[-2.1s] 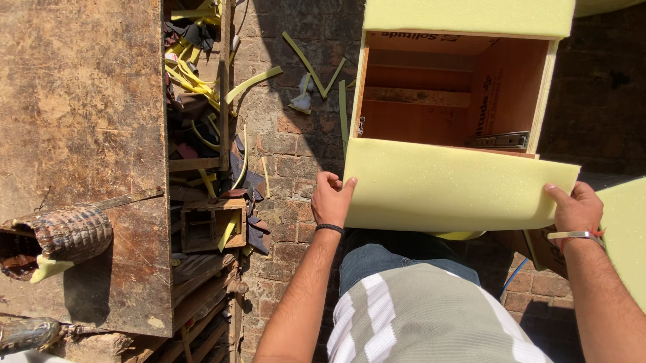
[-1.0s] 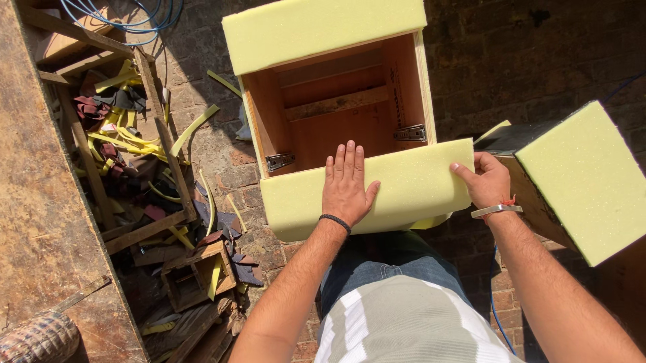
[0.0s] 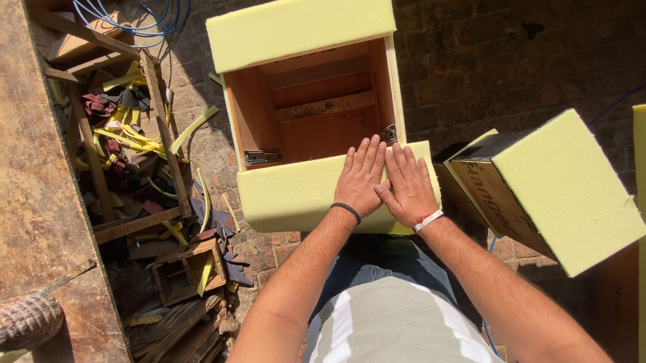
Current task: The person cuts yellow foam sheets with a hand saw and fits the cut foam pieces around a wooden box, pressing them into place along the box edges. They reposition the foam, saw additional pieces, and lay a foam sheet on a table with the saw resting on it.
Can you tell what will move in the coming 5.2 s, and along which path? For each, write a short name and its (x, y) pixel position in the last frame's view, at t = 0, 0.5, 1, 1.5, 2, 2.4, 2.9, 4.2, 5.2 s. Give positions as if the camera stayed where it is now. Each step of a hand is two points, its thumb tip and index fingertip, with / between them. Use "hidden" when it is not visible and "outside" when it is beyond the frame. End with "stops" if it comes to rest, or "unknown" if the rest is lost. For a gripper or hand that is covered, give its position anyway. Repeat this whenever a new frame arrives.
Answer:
yellow foam sheet: (338, 192) (340, 189) (352, 188) (339, 185) (321, 179) (320, 175) (307, 177) (307, 177) (348, 180)
metal hand saw blade: (63, 279) (63, 279) (63, 279) (63, 279) (63, 279) (63, 279) (63, 279) (76, 239) (354, 217)
left hand: (391, 179)/(381, 143) (284, 182)/(246, 162) (293, 200)/(264, 169) (256, 246)/(252, 230) (213, 244)/(211, 237) (128, 233)/(125, 227) (100, 249)/(111, 241) (40, 339)/(67, 312) (279, 197)/(272, 193)
right hand: (376, 187)/(390, 148) (368, 179)/(384, 136) (339, 179)/(357, 139) (250, 196)/(259, 151) (241, 197)/(248, 146) (259, 183)/(266, 133) (196, 225)/(202, 208) (149, 226)/(155, 225) (392, 261)/(392, 253)

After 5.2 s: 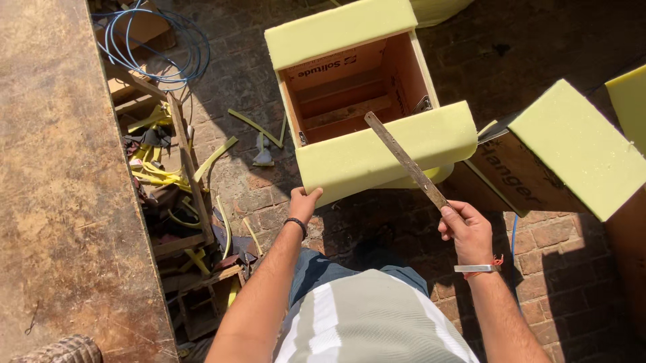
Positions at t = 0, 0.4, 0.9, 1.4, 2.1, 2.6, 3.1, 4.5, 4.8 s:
yellow foam sheet: (386, 156) (379, 166) (379, 172) (383, 174) (379, 171) (376, 185) (375, 193) (344, 234) (293, 286)
metal hand saw blade: (409, 164) (328, 168) (278, 173) (278, 179) (317, 160) (374, 146) (420, 143) (429, 185) (365, 231)
left hand: (320, 185)/(311, 186) (316, 191)/(320, 205) (321, 181)/(327, 194) (324, 183)/(326, 203) (307, 186)/(299, 194) (305, 195)/(300, 198) (299, 199)/(293, 202) (281, 249)/(268, 251) (246, 313)/(239, 311)
right hand: (444, 210)/(441, 206) (373, 159)/(371, 154) (332, 159)/(331, 153) (319, 169)/(321, 165) (346, 149)/(349, 147) (383, 139)/(383, 140) (419, 141)/(417, 142) (435, 174)/(435, 171) (382, 205)/(384, 206)

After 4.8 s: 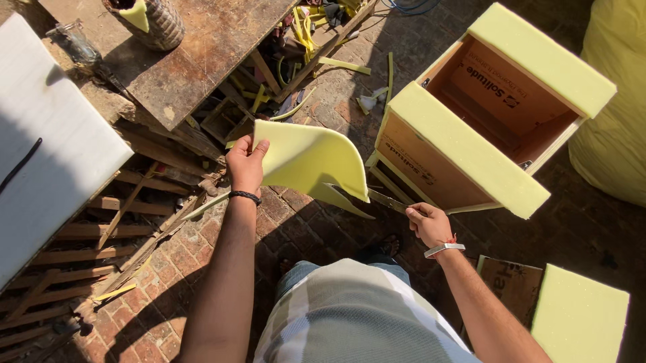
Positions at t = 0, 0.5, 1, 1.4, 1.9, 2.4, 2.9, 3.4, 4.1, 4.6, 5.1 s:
yellow foam sheet: (308, 161) (29, 188) outside outside outside (175, 114) stops
metal hand saw blade: (382, 199) (241, 177) (86, 113) (63, 137) (91, 130) (191, 121) (393, 240) (486, 288) (462, 242) (460, 236) (464, 231)
left hand: (267, 140)/(264, 135) (16, 189)/(11, 185) outside outside outside (106, 169)/(104, 159) (272, 186)/(279, 179) (365, 185)/(372, 177) (481, 236)/(489, 201) (468, 224)/(484, 205) (468, 222)/(480, 202)
right hand: (407, 209)/(405, 213) (276, 179)/(275, 185) (140, 158)/(139, 161) (117, 161)/(118, 163) (133, 162)/(133, 164) (197, 182)/(197, 180) (361, 289)/(359, 279) (441, 316)/(436, 307) (455, 253)/(451, 250) (449, 256)/(443, 253) (440, 267)/(435, 264)

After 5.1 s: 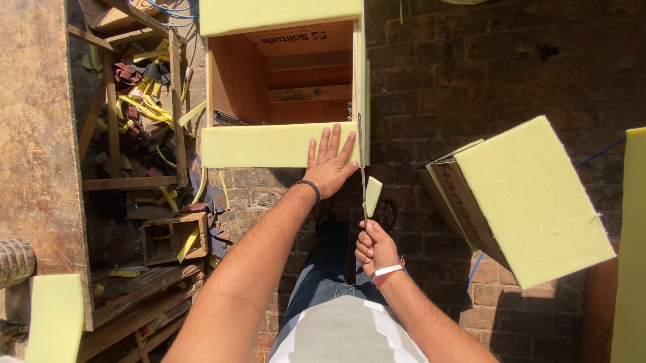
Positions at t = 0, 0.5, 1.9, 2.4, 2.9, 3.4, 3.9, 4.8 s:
metal hand saw blade: (362, 173) (388, 147) (357, 130) (358, 131) (399, 122) (372, 92) (294, 81) (342, 105)
left hand: (357, 164)/(353, 135) (351, 183)/(352, 136) (351, 164)/(349, 135) (353, 162)/(351, 134) (357, 162)/(352, 132) (337, 170)/(325, 140) (221, 147)/(203, 135) (296, 149)/(304, 132)
right hand: (370, 222)/(363, 223) (387, 199)/(382, 200) (360, 186)/(353, 189) (359, 188)/(354, 191) (395, 182)/(387, 184) (387, 155)/(379, 161) (323, 130)/(322, 137) (340, 169)/(336, 173)

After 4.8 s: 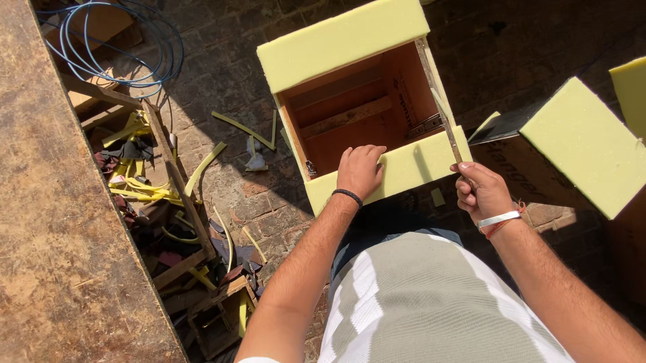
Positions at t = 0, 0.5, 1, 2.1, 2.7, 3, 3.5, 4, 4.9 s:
metal hand saw blade: (441, 109) (470, 87) (424, 80) (303, 193) (319, 187) (364, 130) (308, 41) (284, 67) (267, 79)
left hand: (380, 166)/(383, 148) (394, 170)/(395, 145) (391, 125)/(380, 111) (321, 271)/(315, 263) (313, 305)/(309, 297) (302, 286)/(272, 284) (302, 215)/(297, 207) (296, 196)/(293, 191) (288, 199)/(285, 194)
right hand: (463, 165)/(455, 171) (495, 150)/(486, 153) (473, 109)/(469, 110) (356, 176)/(354, 178) (374, 158)/(367, 154) (404, 105)/(400, 99) (314, 18)/(317, 19) (274, 41)/(284, 40) (223, 76)/(230, 69)

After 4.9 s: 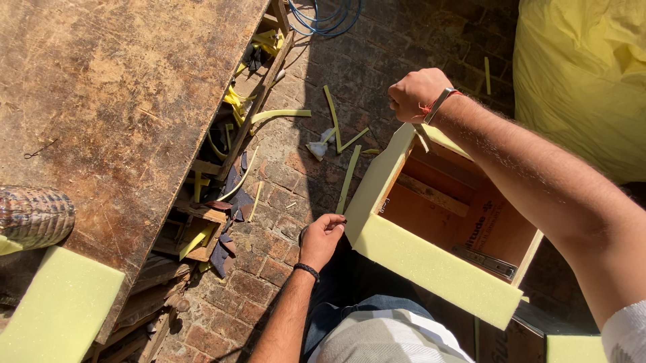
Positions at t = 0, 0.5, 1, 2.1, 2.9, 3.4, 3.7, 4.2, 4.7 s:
metal hand saw blade: (421, 136) (448, 141) (500, 245) (509, 168) (468, 224) (549, 273) (522, 221) (518, 195) (518, 206)
left hand: (342, 226)/(343, 219) (363, 207)/(363, 207) (403, 143)/(399, 143) (365, 218)/(365, 214) (304, 266)/(281, 241) (470, 280)/(463, 253) (469, 250)/(453, 246) (454, 253)/(441, 259) (455, 255)/(445, 264)
right hand: (395, 104)/(403, 104) (465, 120)/(469, 119) (560, 269)/(549, 267) (464, 226)/(465, 219) (437, 292)/(432, 276) (524, 316)/(522, 297) (505, 268)/(499, 252) (497, 247)/(491, 231) (498, 255)/(493, 240)

